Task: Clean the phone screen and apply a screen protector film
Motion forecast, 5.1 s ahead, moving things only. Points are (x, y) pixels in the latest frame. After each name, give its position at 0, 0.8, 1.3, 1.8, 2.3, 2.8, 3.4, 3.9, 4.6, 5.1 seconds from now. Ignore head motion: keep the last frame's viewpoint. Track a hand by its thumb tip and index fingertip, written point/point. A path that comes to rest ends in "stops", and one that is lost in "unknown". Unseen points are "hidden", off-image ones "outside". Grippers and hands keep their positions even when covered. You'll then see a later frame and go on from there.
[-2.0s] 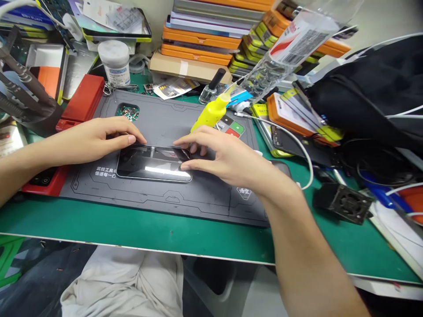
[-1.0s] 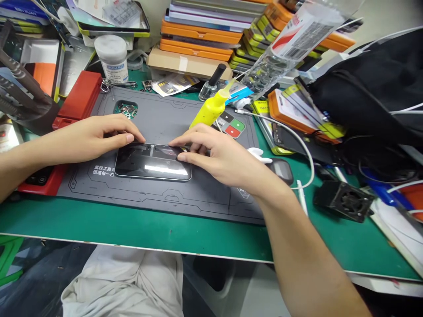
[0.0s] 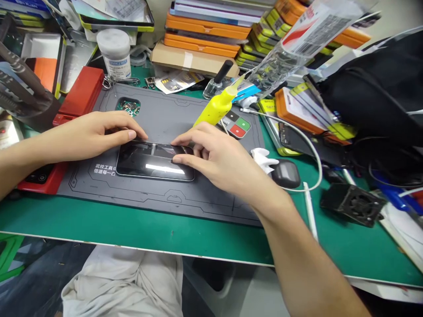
white cleaning wipe: (263, 160) (263, 160) (252, 161) (228, 153) (186, 158) (153, 158) (150, 161) (162, 144) (168, 147) (202, 156)
left hand: (140, 137)/(146, 141) (109, 70)/(100, 122) (109, 72)/(98, 122) (111, 81)/(100, 124) (114, 83)/(103, 127) (116, 86)/(103, 127) (118, 86)/(106, 125) (118, 92)/(108, 127) (122, 101)/(123, 128) (120, 114)/(118, 137)
right hand: (176, 154)/(170, 148) (272, 107)/(257, 101) (244, 175)/(240, 177) (235, 165)/(226, 162) (194, 187)/(172, 174) (157, 185)/(144, 170) (155, 187)/(137, 173) (165, 159)/(151, 149) (171, 166)/(155, 155) (209, 140)/(199, 136)

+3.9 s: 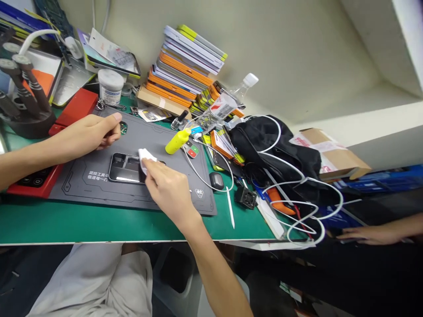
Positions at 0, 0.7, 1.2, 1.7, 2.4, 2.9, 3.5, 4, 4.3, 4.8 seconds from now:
white cleaning wipe: (146, 158) (151, 161) (173, 169) (179, 186) (176, 171) (163, 166) (160, 164) (157, 162) (153, 166) (165, 171)
left hand: (123, 118)/(109, 141) (127, 126)/(123, 143) (125, 134)/(116, 150) (116, 142)/(93, 151) (121, 140)/(100, 151) (122, 141)/(104, 153) (122, 142)/(104, 153) (124, 144)/(104, 153) (124, 145)/(103, 154) (123, 150)/(97, 155)
right hand: (150, 170)/(139, 162) (155, 174)/(143, 166) (180, 158)/(173, 155) (179, 168)/(168, 167) (175, 166)/(165, 160) (171, 164)/(163, 168) (173, 165)/(161, 171) (170, 166)/(154, 164) (165, 165)/(150, 162) (173, 167)/(163, 173)

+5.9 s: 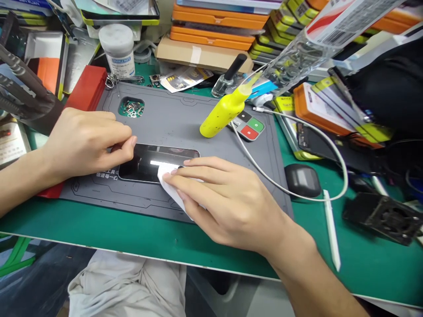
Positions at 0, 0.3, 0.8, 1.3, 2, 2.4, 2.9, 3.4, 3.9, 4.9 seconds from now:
white cleaning wipe: (172, 185) (191, 197) (195, 196) (192, 174) (173, 171) (194, 178) (195, 178) (210, 188) stops
left hand: (132, 137)/(107, 151) (136, 142)/(128, 147) (140, 148)/(143, 149) (139, 148)/(142, 147) (136, 142)/(138, 145) (136, 145)/(145, 148) (130, 141)/(142, 148) (144, 176)/(157, 164) (141, 177)/(162, 162) (141, 176)/(160, 165)
right hand: (179, 186)/(165, 185) (197, 178)/(185, 183) (200, 169)/(191, 180) (205, 157)/(190, 158) (188, 162)/(172, 153) (209, 162)/(191, 165) (209, 162)/(189, 164) (201, 160)/(200, 166) (205, 155)/(191, 152) (192, 172)/(184, 162)

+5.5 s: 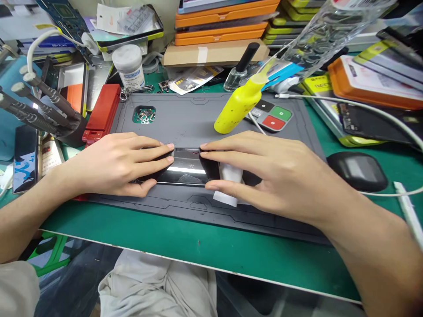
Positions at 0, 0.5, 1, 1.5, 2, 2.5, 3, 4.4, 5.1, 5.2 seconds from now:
left hand: (155, 177)/(172, 162) (156, 178)/(172, 166) (156, 178)/(176, 168) (156, 178)/(173, 165) (157, 177)/(174, 164) (154, 177)/(180, 165) (163, 184)/(174, 161) (143, 187)/(148, 155) stops
right hand: (205, 178)/(199, 160) (205, 182)/(197, 166) (207, 180)/(196, 168) (207, 177)/(201, 165) (207, 177)/(198, 166) (208, 175)/(199, 162) (210, 173)/(201, 159) (204, 178)/(199, 148) stops

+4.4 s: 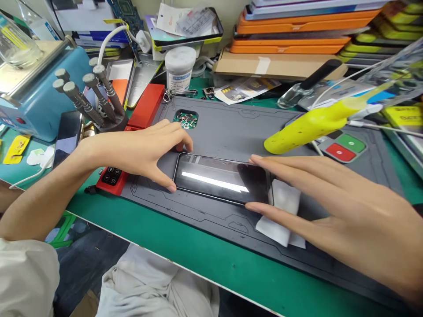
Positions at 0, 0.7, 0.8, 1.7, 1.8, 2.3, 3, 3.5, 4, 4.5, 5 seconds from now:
left hand: (179, 190)/(186, 157) (179, 190)/(184, 158) (180, 190)/(183, 157) (171, 185)/(178, 150) (169, 185)/(178, 149) (176, 186)/(179, 150) (173, 184)/(178, 150) (177, 184)/(177, 150) (173, 184)/(179, 148) (177, 181)/(177, 151) (178, 186)/(179, 153)
right hand: (255, 195)/(251, 161) (250, 194)/(249, 162) (250, 194)/(251, 161) (247, 197)/(249, 160) (247, 197)/(249, 160) (247, 198)/(251, 160) (244, 199)/(249, 161) stops

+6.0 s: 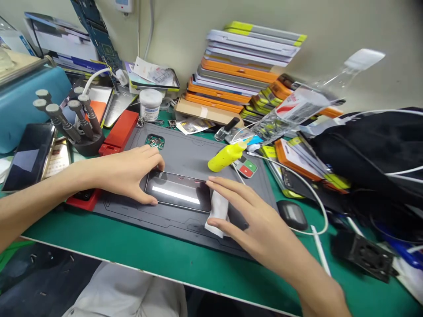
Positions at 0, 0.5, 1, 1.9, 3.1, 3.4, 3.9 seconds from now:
white cleaning wipe: (217, 213) (219, 205) (166, 182) (162, 188) (157, 192) (186, 199) (196, 202)
left hand: (155, 201)/(155, 174) (147, 200)/(157, 169) (151, 201)/(157, 169) (150, 203)/(160, 171) (147, 198)/(161, 169) (147, 196)/(161, 166) (147, 193)/(160, 164)
right hand: (205, 213)/(204, 182) (225, 204)/(220, 202) (167, 189)/(161, 186) (167, 195)/(154, 193) (163, 200)/(148, 195) (193, 207)/(175, 199) (203, 210)/(188, 202)

